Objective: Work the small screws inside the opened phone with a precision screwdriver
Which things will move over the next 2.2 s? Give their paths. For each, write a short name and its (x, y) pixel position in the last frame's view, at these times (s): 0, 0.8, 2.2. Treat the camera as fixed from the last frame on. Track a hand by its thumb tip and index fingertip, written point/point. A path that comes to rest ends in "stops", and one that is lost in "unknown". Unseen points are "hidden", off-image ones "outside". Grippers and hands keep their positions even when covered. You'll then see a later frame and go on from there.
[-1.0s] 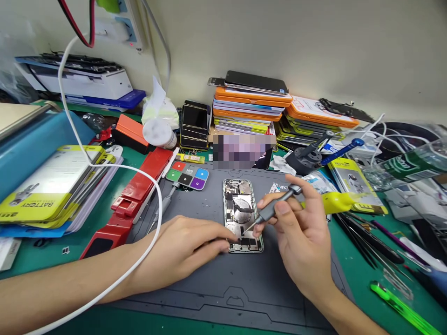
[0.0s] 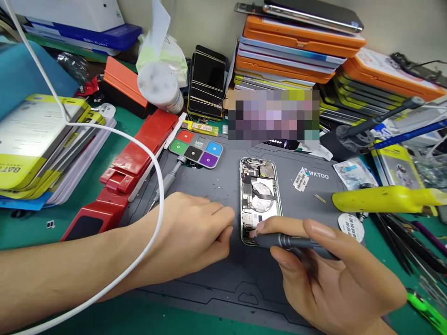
gray precision screwdriver: (293, 242) (296, 230) (292, 229)
left hand: (223, 224)/(213, 238) (230, 227)/(218, 235) (240, 239)/(222, 240)
right hand: (269, 240)/(306, 205) (284, 229)/(307, 195) (280, 230)/(302, 189)

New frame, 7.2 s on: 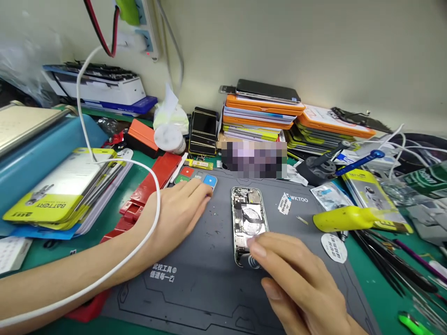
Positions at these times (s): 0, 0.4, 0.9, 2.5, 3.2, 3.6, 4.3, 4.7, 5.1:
gray precision screwdriver: (254, 262) (256, 264) (252, 267) hidden hidden hidden (296, 228) (286, 237) (282, 234)
left hand: (206, 195)/(209, 196) (207, 204)/(211, 208) (212, 212)/(212, 220) (235, 265)/(217, 277) (233, 269)/(226, 272) (232, 262)/(227, 281) (234, 243)/(230, 251) (233, 241)/(240, 249) (234, 250)/(248, 253)
right hand: (273, 270)/(247, 251) (279, 271)/(250, 250) (272, 274)/(246, 255) (254, 268)/(242, 248) (254, 264)/(239, 252) (251, 263)/(239, 253) (298, 228)/(319, 196) (292, 236)/(305, 209) (287, 236)/(300, 206)

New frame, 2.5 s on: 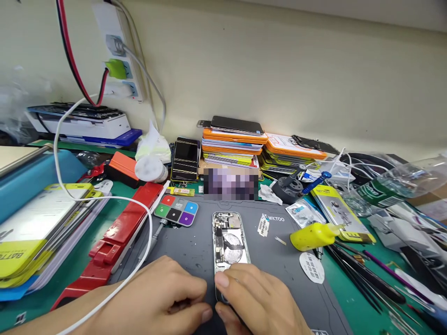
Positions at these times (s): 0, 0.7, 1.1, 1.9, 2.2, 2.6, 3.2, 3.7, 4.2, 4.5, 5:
gray precision screwdriver: hidden hidden hidden (262, 250) (253, 261) (249, 259) (241, 256) (238, 255) (237, 256) stops
left hand: (210, 301)/(193, 319) (209, 306)/(202, 311) (209, 298)/(203, 323) (210, 274)/(206, 285) (207, 273)/(215, 280) (207, 282)/(222, 285) (205, 288)/(219, 290) (205, 294)/(220, 294) (205, 296)/(218, 297) (206, 297)/(218, 300) (206, 302)/(219, 307)
right hand: (226, 300)/(212, 279) (224, 296)/(209, 284) (224, 296)/(208, 286) (264, 250)/(277, 217) (258, 259)/(267, 231) (254, 260)/(262, 228) (247, 254)/(251, 221) (245, 252)/(246, 221) stops

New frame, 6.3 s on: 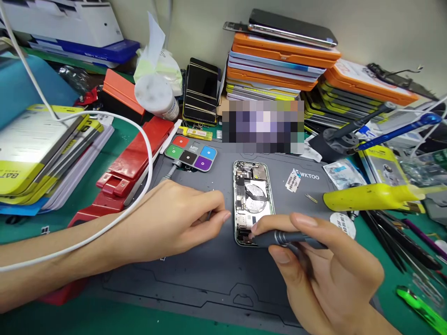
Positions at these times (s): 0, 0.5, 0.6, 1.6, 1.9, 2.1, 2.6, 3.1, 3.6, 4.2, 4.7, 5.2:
gray precision screwdriver: (286, 239) (278, 239) (277, 240) (274, 262) (272, 250) (270, 252) hidden hidden hidden hidden hidden hidden
left hand: (220, 211)/(208, 222) (220, 214)/(205, 224) (220, 215)/(204, 224) (217, 180)/(217, 183) (206, 167)/(216, 165) (205, 174)/(214, 177) (201, 179)/(210, 182) (188, 185)/(205, 190) (191, 186)/(204, 190) (186, 188)/(205, 192) (188, 187)/(203, 193) (200, 185)/(205, 193)
right hand: (271, 245)/(284, 213) (269, 243)/(273, 210) (268, 243)/(273, 211) (291, 269)/(269, 241) (284, 259)/(263, 233) (280, 259)/(261, 239) (277, 262)/(256, 244) (272, 266)/(250, 248) (270, 268)/(246, 250) (270, 263)/(245, 251) stops

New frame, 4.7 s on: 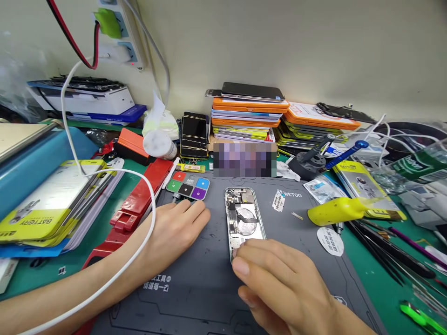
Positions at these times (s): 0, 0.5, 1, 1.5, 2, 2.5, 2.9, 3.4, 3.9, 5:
gray precision screwdriver: hidden hidden hidden hidden hidden (272, 237) (267, 232) (265, 233) (265, 230) (260, 226)
left hand: (185, 216)/(199, 220) (195, 214)/(200, 220) (201, 198)/(199, 207) (204, 212)/(201, 225) (216, 218)/(206, 233) (228, 242)/(224, 254) (227, 245)/(226, 255) (229, 249)/(224, 259) (226, 241)/(227, 252) (228, 249)/(230, 257)
right hand: (249, 276)/(228, 265) (252, 277)/(228, 268) (251, 277)/(228, 266) (249, 277)/(228, 266) (249, 281)/(228, 269) (281, 240)/(291, 210) (273, 235)/(281, 207) (270, 233)/(279, 208) (272, 229)/(278, 203) (268, 221)/(271, 198)

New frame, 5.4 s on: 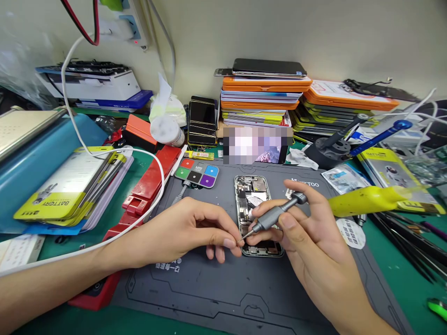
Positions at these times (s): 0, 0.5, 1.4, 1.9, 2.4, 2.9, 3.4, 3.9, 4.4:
gray precision screwdriver: (274, 216) (270, 216) (275, 212) (273, 212) (270, 213) (270, 213) (269, 214) (268, 215) (276, 207)
left hand: (239, 238)/(242, 248) (240, 242)/(241, 249) (234, 227)/(217, 247) (235, 234)/(240, 242) (232, 234)/(244, 238) (230, 237)/(247, 236) (231, 238)/(247, 240) (232, 239)/(246, 246) (229, 230)/(242, 238)
right hand: (284, 209)/(286, 184) (280, 206)/(278, 184) (286, 197)/(286, 184) (282, 202)/(283, 191) (280, 201)/(282, 190) (281, 201)/(283, 190) (279, 202)/(279, 189) (276, 202)/(278, 189) (285, 194)/(282, 181)

